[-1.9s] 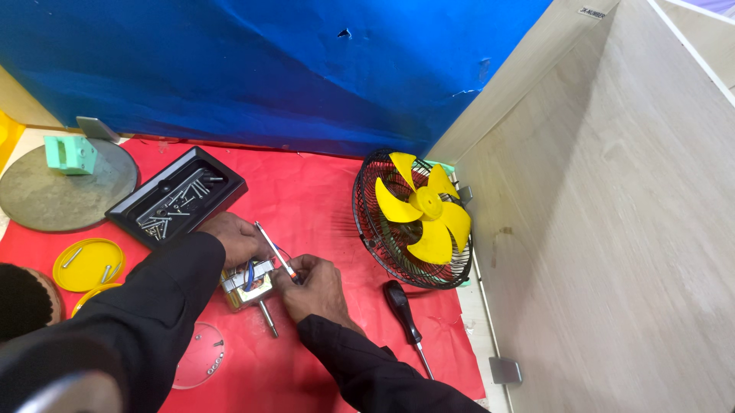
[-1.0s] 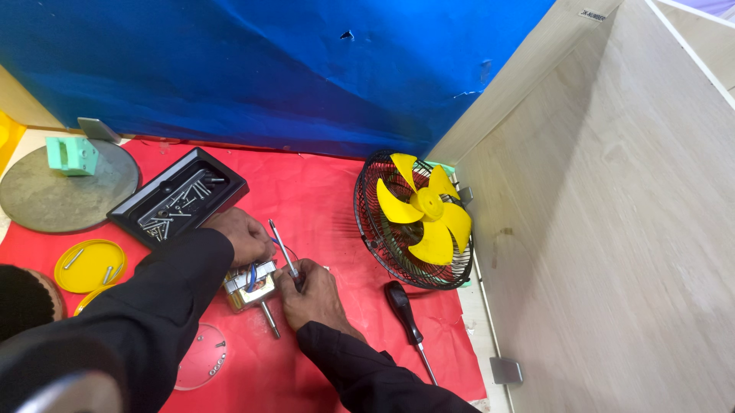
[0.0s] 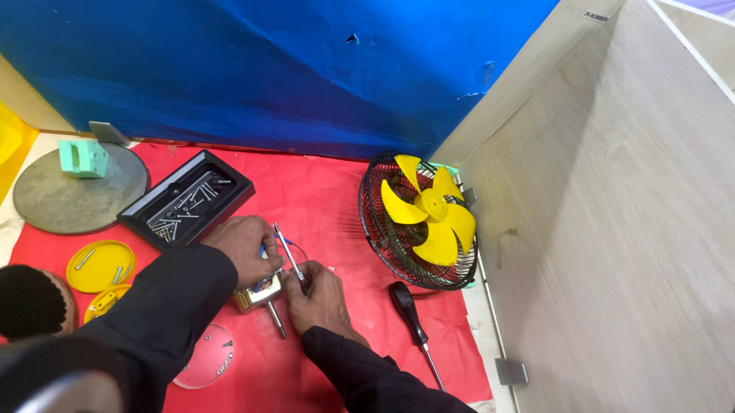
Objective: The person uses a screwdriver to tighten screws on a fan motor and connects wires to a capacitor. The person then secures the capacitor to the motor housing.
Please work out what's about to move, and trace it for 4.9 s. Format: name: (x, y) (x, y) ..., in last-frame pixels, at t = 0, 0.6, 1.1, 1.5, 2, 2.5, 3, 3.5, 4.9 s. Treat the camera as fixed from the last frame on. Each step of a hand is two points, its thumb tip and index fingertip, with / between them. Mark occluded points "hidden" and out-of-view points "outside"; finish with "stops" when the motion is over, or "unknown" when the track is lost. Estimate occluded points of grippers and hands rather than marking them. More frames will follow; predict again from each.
metal fan motor with wires: (258, 287) (261, 281) (251, 265) (238, 255) (234, 257) (236, 258) (241, 262) (241, 266) (257, 262)
black-handled Phillips screwdriver: (295, 268) (298, 271) (298, 288) (292, 292) (290, 292) (286, 293) (290, 294) (293, 299) (317, 294)
left hand: (276, 264)/(265, 259) (274, 301)/(268, 260) (265, 270)/(254, 235) (249, 251)/(244, 224) (243, 252)/(241, 224) (245, 262)/(241, 226) (251, 270)/(249, 231) (253, 273)/(251, 235) (276, 266)/(261, 247)
right hand: (286, 275)/(295, 280) (285, 277)/(292, 280) (291, 306)/(301, 285) (295, 314)/(300, 293) (294, 310)/(293, 287) (291, 312)/(289, 292) (293, 319)/(306, 298) (301, 324)/(304, 303) (316, 321)/(329, 298)

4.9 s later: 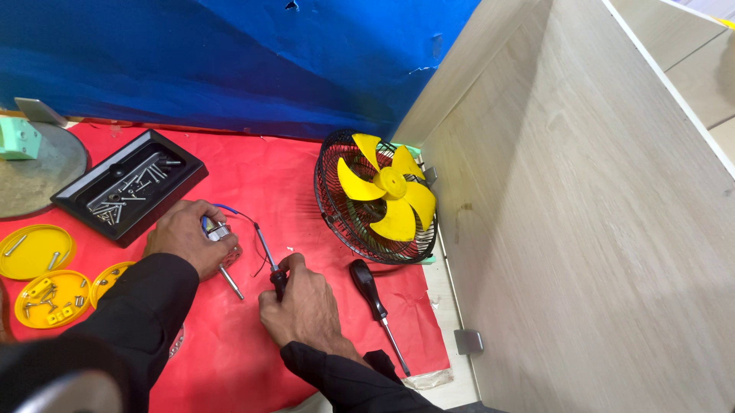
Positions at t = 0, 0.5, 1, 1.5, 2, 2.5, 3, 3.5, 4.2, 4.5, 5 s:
metal fan motor with wires: (214, 241) (218, 241) (216, 251) (211, 256) (208, 253) (208, 251) (209, 248) (210, 249) (215, 249) (220, 244) (223, 249)
black-handled Phillips screwdriver: (274, 268) (265, 260) (262, 239) (259, 232) (255, 227) stops
left hand: (233, 244)/(218, 226) (238, 240)/(221, 223) (237, 242)/(224, 230) (242, 238)/(222, 231) (226, 229)/(223, 230) (227, 231)/(229, 230) (223, 222)/(217, 220) (221, 221)/(219, 221) (238, 234)/(213, 229) (235, 257)/(218, 219) (232, 264)/(221, 215)
right hand: (274, 295)/(287, 273) (262, 279)/(270, 269) (246, 250)/(251, 246) (235, 241)/(242, 242) stops

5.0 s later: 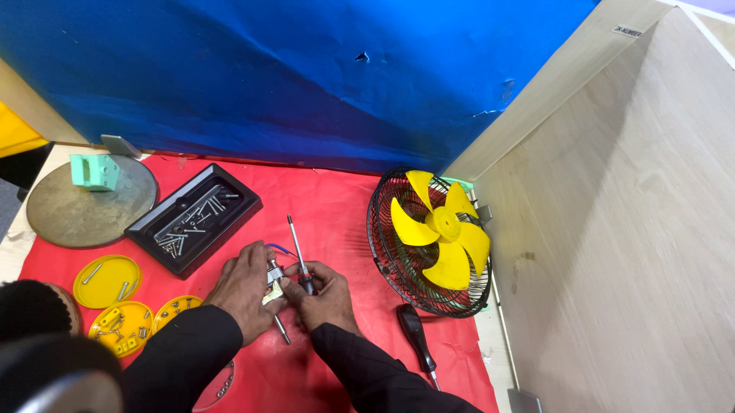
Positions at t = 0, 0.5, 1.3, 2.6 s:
metal fan motor with wires: (271, 287) (273, 289) (261, 299) (261, 295)
left hand: (278, 302)/(271, 251) (281, 304)/(272, 257) (276, 267)/(269, 268) (274, 262)/(272, 268)
right hand: (283, 283)/(285, 277) (284, 287)/(287, 280) (282, 291)/(292, 295) (286, 290)/(293, 294)

